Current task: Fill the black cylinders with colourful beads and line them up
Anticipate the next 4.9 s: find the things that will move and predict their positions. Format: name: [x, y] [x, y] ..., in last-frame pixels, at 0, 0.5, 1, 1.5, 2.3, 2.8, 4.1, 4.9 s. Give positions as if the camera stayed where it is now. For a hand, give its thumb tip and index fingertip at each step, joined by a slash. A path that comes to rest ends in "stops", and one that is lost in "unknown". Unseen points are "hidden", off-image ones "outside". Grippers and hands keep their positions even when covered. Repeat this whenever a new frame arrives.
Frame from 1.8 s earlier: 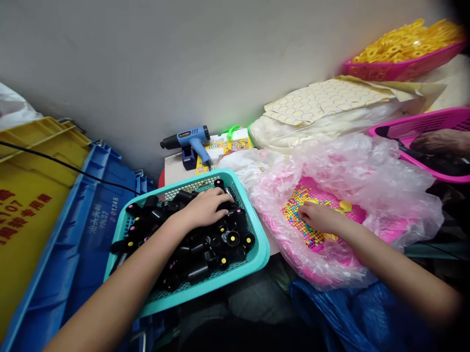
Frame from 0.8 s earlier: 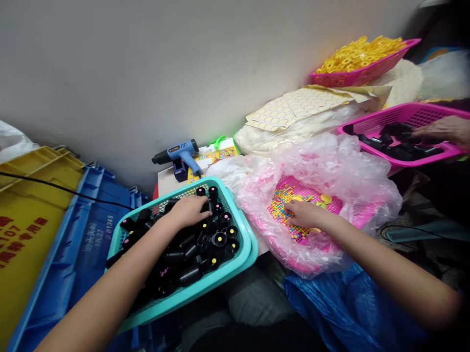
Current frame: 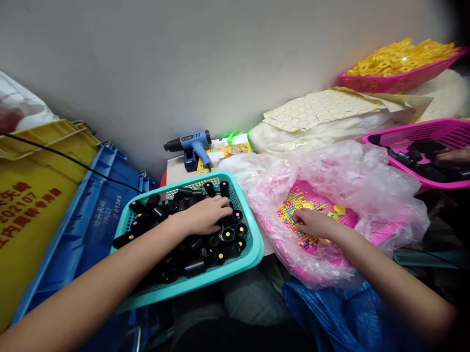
left hand: [218, 223]/[229, 216] [216, 228]/[228, 212] [218, 223]/[221, 215] [207, 219]/[216, 213] [210, 214]/[211, 213] [204, 235]/[216, 229] [218, 237]/[223, 226] [218, 251]/[228, 250]

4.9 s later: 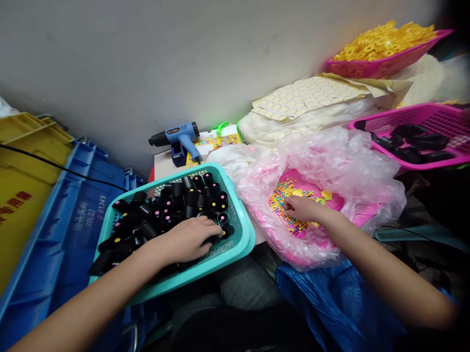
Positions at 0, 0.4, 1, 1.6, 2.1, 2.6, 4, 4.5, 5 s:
left hand: [209, 243]/[219, 241] [196, 206]/[208, 209] [167, 239]/[170, 241] [84, 289]/[81, 274] [93, 289]/[103, 268] [95, 289]/[108, 268] unknown
right hand: [286, 213]/[288, 213] [290, 212]/[287, 213] [258, 209]/[256, 212] [181, 251]/[186, 246] [181, 246]/[175, 241] [164, 276]/[165, 250] [300, 216]/[294, 209] [294, 229]/[292, 230] [281, 232]/[288, 232]

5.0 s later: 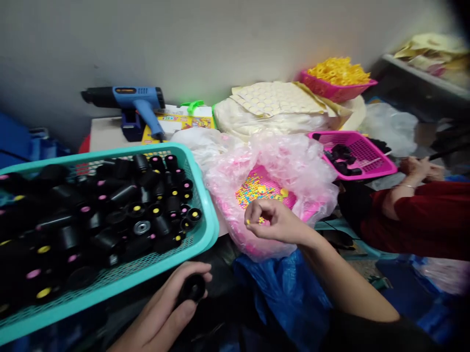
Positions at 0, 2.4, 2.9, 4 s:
black cylinder: hidden hidden [112, 236] [122, 277]
left hand: [189, 295]/[201, 271] [101, 260]/[101, 259] [94, 260]/[121, 249] [112, 291]/[137, 254]
right hand: [246, 227]/[253, 227] [251, 220]/[252, 226] [263, 210]/[263, 209] [125, 281]/[122, 282]

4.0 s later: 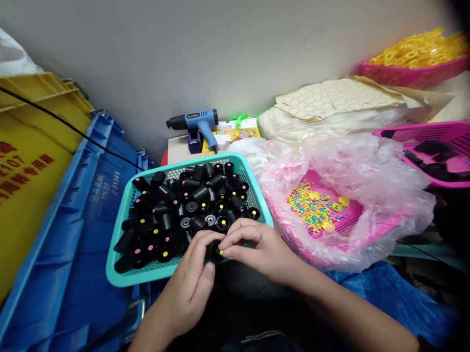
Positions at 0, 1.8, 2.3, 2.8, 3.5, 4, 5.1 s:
black cylinder: [214, 251] [183, 215] hidden hidden hidden hidden hidden
small yellow bead: [221, 252] [192, 219] hidden hidden hidden hidden hidden
left hand: [210, 259]/[222, 237] [176, 214]/[180, 199] unknown
right hand: [221, 254]/[218, 253] [320, 201]/[319, 204] [328, 222]/[322, 224] [304, 220]/[305, 225] [314, 213]/[317, 216] [314, 225]/[309, 226] [217, 261]/[217, 258]

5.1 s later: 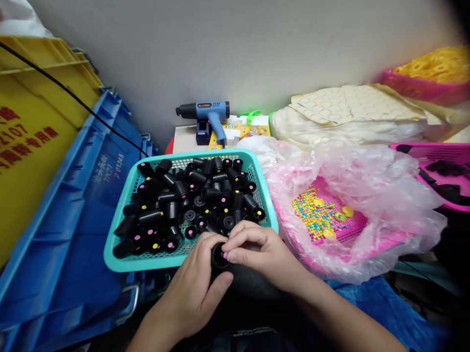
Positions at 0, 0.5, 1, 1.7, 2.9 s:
black cylinder: [220, 256] [222, 264] [160, 245] [141, 219] hidden
left hand: [222, 265]/[227, 246] [223, 271]/[232, 256] [165, 237]/[176, 241] [143, 215]/[153, 212] [161, 224]/[172, 216]
right hand: [223, 258]/[223, 255] [215, 273]/[235, 249] [219, 229]/[215, 230] [199, 213]/[207, 213] [193, 226]/[193, 214]

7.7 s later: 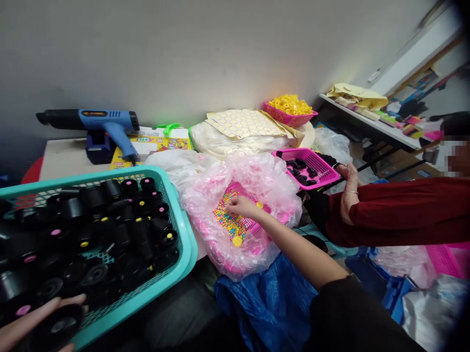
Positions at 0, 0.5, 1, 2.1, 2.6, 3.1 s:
black cylinder: hidden hidden [89, 325] outside hidden hidden
small yellow bead: hidden hidden [201, 235] outside hidden hidden
right hand: [227, 209]/[228, 213] [222, 214]/[222, 215] [195, 237]/[197, 237] outside/[77, 328] [233, 217]/[229, 220] [225, 224]/[224, 230]

